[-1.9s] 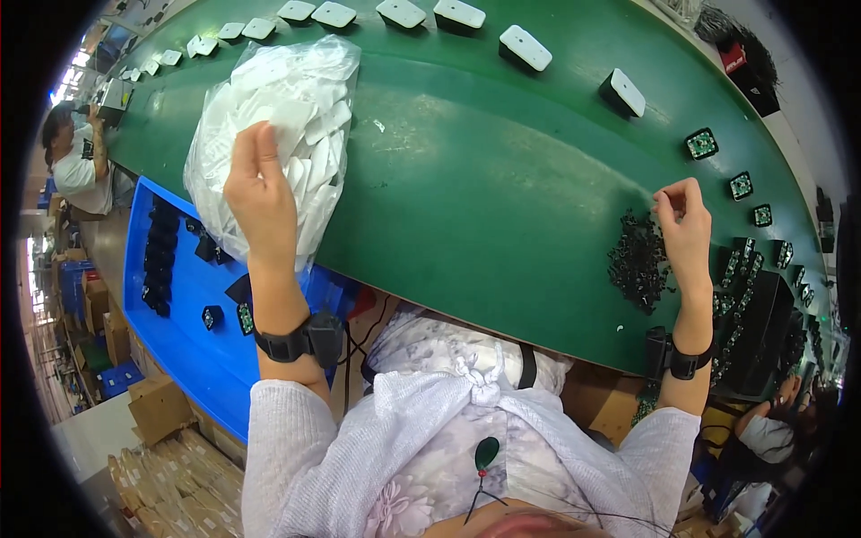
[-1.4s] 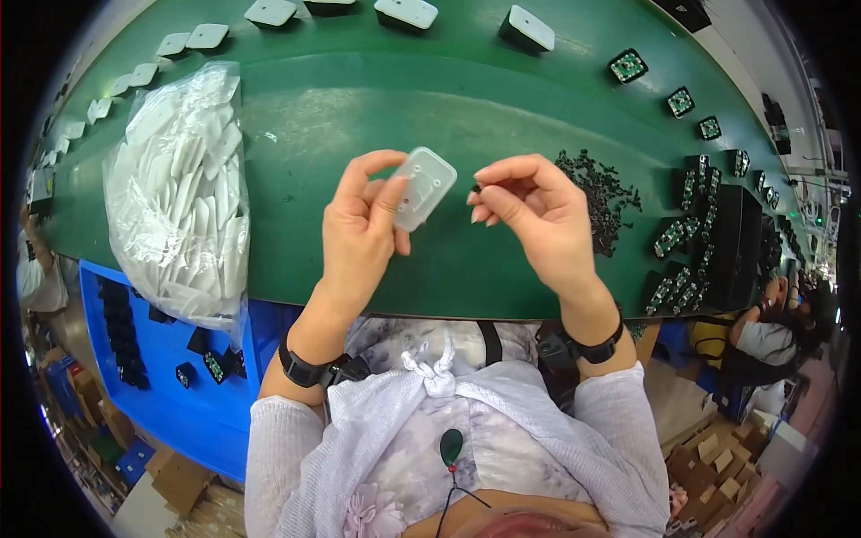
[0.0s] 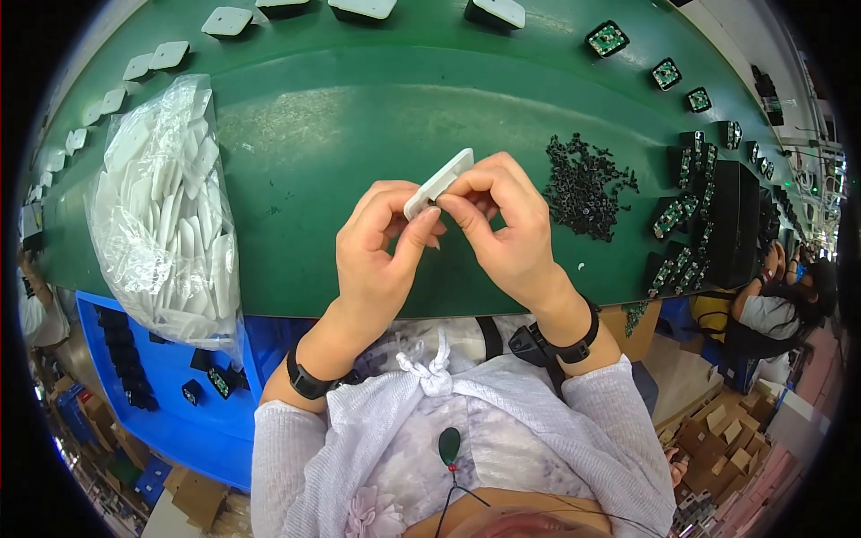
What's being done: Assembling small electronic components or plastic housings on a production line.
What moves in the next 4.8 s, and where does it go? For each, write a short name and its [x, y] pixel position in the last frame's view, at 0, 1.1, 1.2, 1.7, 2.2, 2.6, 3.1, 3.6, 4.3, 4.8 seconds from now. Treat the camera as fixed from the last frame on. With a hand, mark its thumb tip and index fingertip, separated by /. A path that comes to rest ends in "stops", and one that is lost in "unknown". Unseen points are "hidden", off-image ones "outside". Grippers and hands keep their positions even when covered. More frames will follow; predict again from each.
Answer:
white plastic cover: [439, 183] [394, 179] [381, 178] [400, 180] [410, 174] [393, 182] [406, 179] [423, 175] [450, 143] [505, 26]
black housing with circuit board: hidden hidden hidden [592, 185] [499, 188] [414, 164] [401, 173] [413, 151] [447, 101] [494, 33]
small black pin: [432, 202] [378, 179] [367, 175] [383, 169] [420, 170] hidden hidden hidden hidden hidden
left hand: [432, 212]/[431, 202] [360, 167]/[370, 141] [348, 160]/[362, 135] [415, 202]/[359, 132] [376, 191]/[397, 132] [356, 196]/[380, 138] [364, 198]/[392, 156] [407, 188]/[400, 158] [423, 190]/[435, 163] [171, 211]/[158, 197]
right hand: [444, 199]/[455, 191] [617, 175]/[650, 164] [661, 183]/[688, 188] [594, 206]/[619, 163] [522, 214]/[516, 170] [454, 182]/[431, 139] [440, 191]/[409, 153] [445, 145]/[427, 104] [462, 145]/[462, 67] [520, 27]/[503, 7]

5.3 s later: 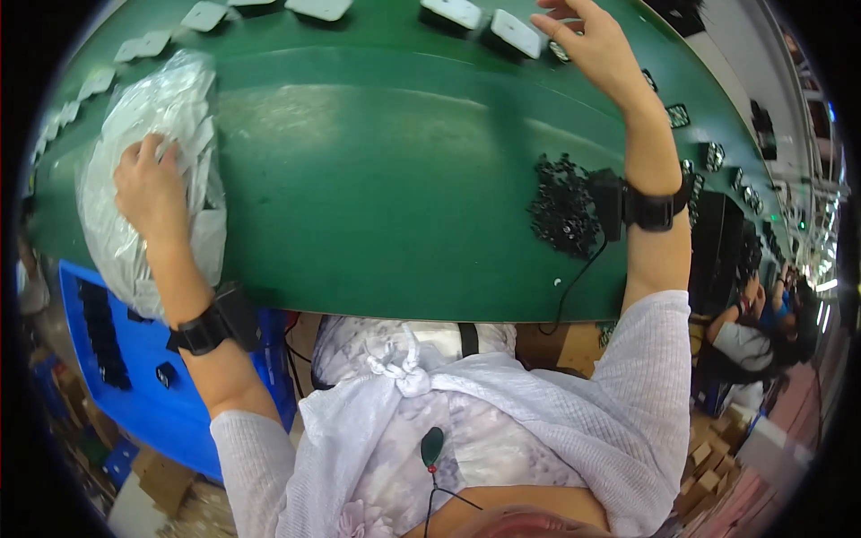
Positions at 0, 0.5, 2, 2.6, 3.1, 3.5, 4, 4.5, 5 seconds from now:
white plastic cover: hidden [312, 182] [435, 200] [439, 203] [441, 189] [437, 196] [442, 219] [370, 186] [358, 191]
black housing with circuit board: [558, 51] [558, 51] [558, 51] [558, 51] [558, 51] [558, 51] [558, 51] [558, 51] [514, 92]
small black pin: hidden hidden [469, 186] [440, 207] [435, 203] [410, 195] [383, 186] [359, 179] [353, 183]
left hand: [168, 150]/[157, 138] [284, 167]/[301, 143] [416, 198]/[428, 183] [423, 210]/[432, 196] [427, 216]/[429, 197] [422, 215]/[418, 207] [427, 227]/[425, 227] [339, 165]/[348, 158] [378, 205]/[339, 152]
right hand: [539, 28]/[538, 7] [578, 157]/[584, 146] [480, 195]/[470, 172] [452, 219]/[455, 204] [450, 208]/[458, 203] [436, 211]/[452, 199] [441, 234]/[460, 229] [534, 59]/[534, 30] [515, 108]/[525, 84]

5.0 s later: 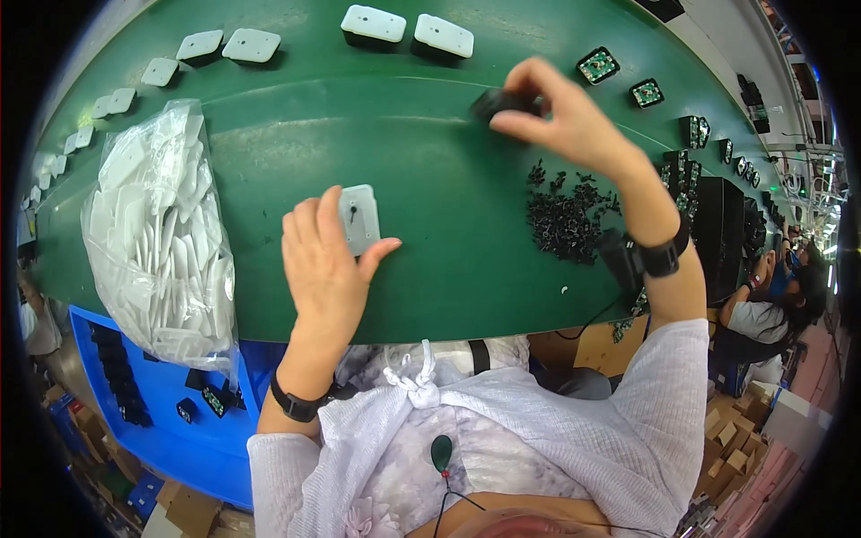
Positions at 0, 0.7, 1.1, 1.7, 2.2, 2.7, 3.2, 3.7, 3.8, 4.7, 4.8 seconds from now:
white plastic cover: [358, 219] [373, 211] [380, 206] [393, 196] [481, 102] [501, 49] [481, 42] stops
white plastic cover: hidden hidden hidden hidden hidden [200, 220] [210, 226] [220, 218] [271, 222] [430, 233] [436, 233]
black housing with circuit board: [503, 106] [377, 212] [358, 214] [355, 184] [443, 78] [492, 65] [473, 60] stops
left hand: [379, 231]/[335, 182] [337, 229]/[351, 182] [344, 239]/[362, 194] [380, 212]/[382, 198] [191, 215]/[182, 206] [203, 237]/[188, 220] [201, 249]/[192, 238] [195, 232]/[193, 209] [238, 227]/[233, 197] [416, 240]/[421, 228] [416, 243]/[420, 217]
right hand: [507, 119]/[514, 92] [420, 215]/[400, 179] [402, 222]/[382, 198] [409, 198]/[408, 143] [500, 90]/[502, 47] [497, 42]/[492, 32] [545, 68]/[542, 53] [568, 179]/[573, 173] [563, 181]/[562, 171] [450, 241]/[451, 233] [449, 243]/[452, 236]

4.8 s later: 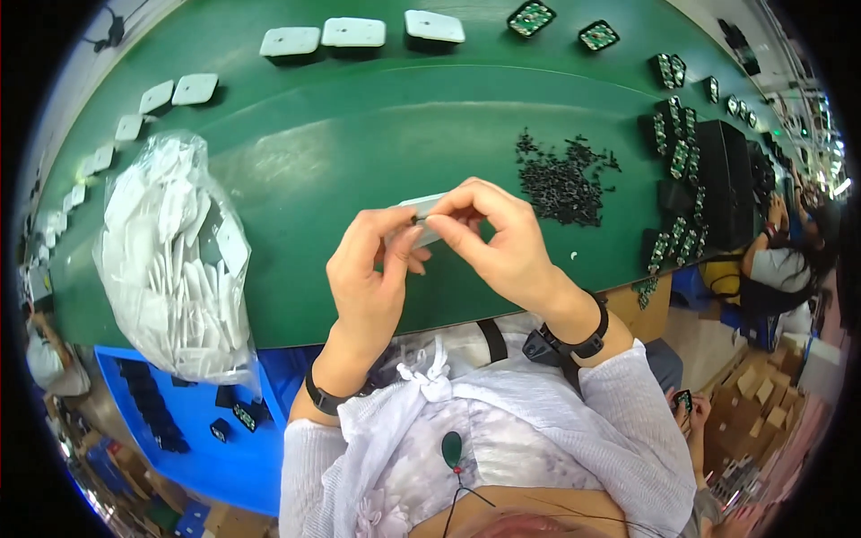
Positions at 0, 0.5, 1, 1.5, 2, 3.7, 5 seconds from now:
white plastic cover: [424, 217] [417, 204] [415, 213] [427, 217] [337, 215] hidden [430, 3]
black housing with circuit board: hidden hidden hidden hidden [651, 151] [362, 207] [410, 2]
small black pin: [420, 221] [415, 220] [405, 229] [413, 222] [331, 211] hidden hidden
left hand: [407, 229]/[405, 203] [408, 226]/[413, 213] [409, 233]/[408, 227] [393, 221]/[402, 190] [320, 202]/[300, 180] [339, 237]/[335, 194] [239, 242]/[216, 218]
right hand: [437, 224]/[439, 217] [434, 218]/[439, 214] [422, 228]/[440, 216] [434, 236]/[445, 212] [641, 152]/[654, 123] [385, 207]/[357, 181] [430, 6]/outside

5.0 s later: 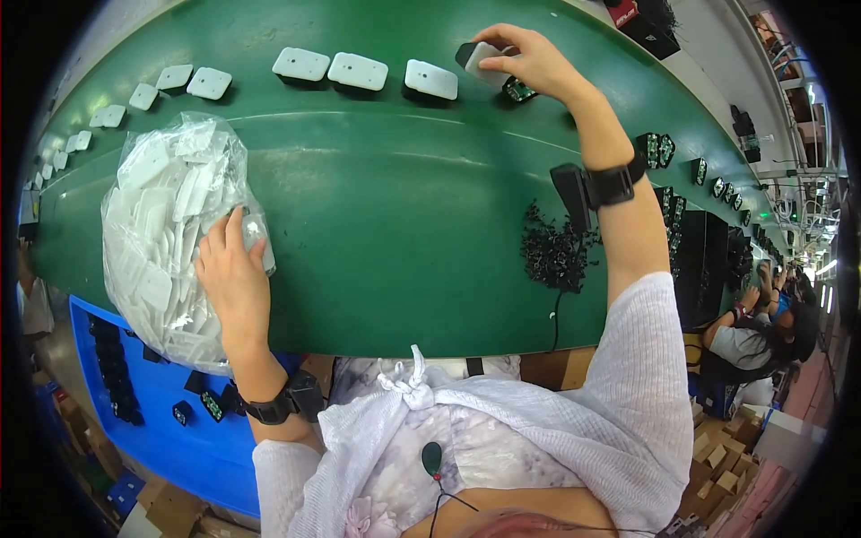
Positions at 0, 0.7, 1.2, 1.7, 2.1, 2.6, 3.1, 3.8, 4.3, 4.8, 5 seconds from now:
white plastic cover: [486, 65] [457, 54] stops
white plastic cover: [256, 239] [218, 255] [395, 247] [435, 251] [440, 251] [436, 246] [430, 253] [443, 259] [347, 247] [380, 232] [389, 229]
black housing with circuit board: [467, 56] [451, 67] stops
black housing with circuit board: [519, 89] [519, 89] [519, 89] [519, 89] [519, 89] [519, 89] [519, 89] [519, 89] [486, 76] [472, 179] [476, 161]
small black pin: hidden hidden hidden [517, 206] [482, 227] [427, 260] [418, 266] [430, 260] [342, 240] [382, 229] [389, 228]
left hand: [253, 240]/[236, 210] [214, 257]/[197, 252] [372, 252]/[364, 214] [417, 256]/[432, 241] [428, 265]/[447, 250] [424, 264]/[427, 254] [420, 270]/[422, 263] [415, 270]/[427, 245] [329, 217]/[332, 211] [369, 255]/[363, 209] [370, 251]/[380, 212]
right hand: [482, 64]/[477, 42] [504, 42]/[503, 31] [539, 204]/[536, 195] [527, 215]/[531, 206] [457, 260]/[461, 247] [437, 264]/[444, 259] [429, 265]/[446, 264] [440, 270]/[459, 258] [505, 79]/[494, 43] [485, 194]/[497, 170] [484, 185]/[483, 150]

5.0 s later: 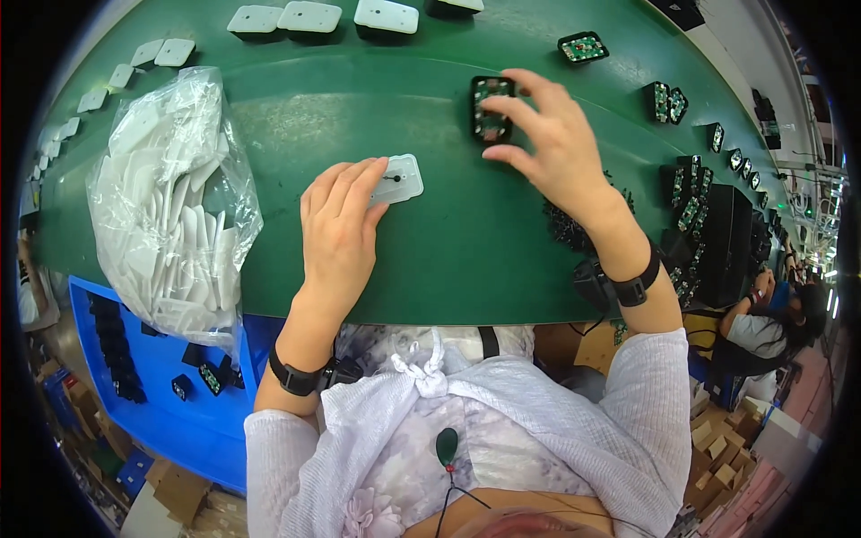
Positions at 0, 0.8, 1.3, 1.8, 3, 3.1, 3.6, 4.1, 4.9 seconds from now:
white plastic cover: [394, 179] [395, 179] [396, 185] [398, 192] [476, 47] [474, 48] [467, 35] [458, 25] [458, 25]
white plastic cover: hidden hidden hidden hidden hidden hidden hidden [243, 174] [417, 206]
black housing with circuit board: [492, 109] [495, 132] [378, 188] [387, 171] [461, 60] [458, 59] [450, 46] stops
left hand: [373, 205]/[383, 159] [373, 204]/[381, 157] [339, 215]/[362, 173] [369, 204]/[361, 162] [222, 163]/[202, 158] [222, 163]/[203, 160] [201, 167]/[193, 163] [220, 199]/[211, 182] [401, 208]/[400, 171]
right hand: [502, 133]/[502, 94] [506, 148]/[498, 109] [408, 198]/[374, 169] [405, 170]/[381, 134] [474, 37]/[455, 25] [473, 36]/[454, 26] [462, 47]/[453, 11] [519, 62]/[511, 20] [560, 156]/[556, 143]

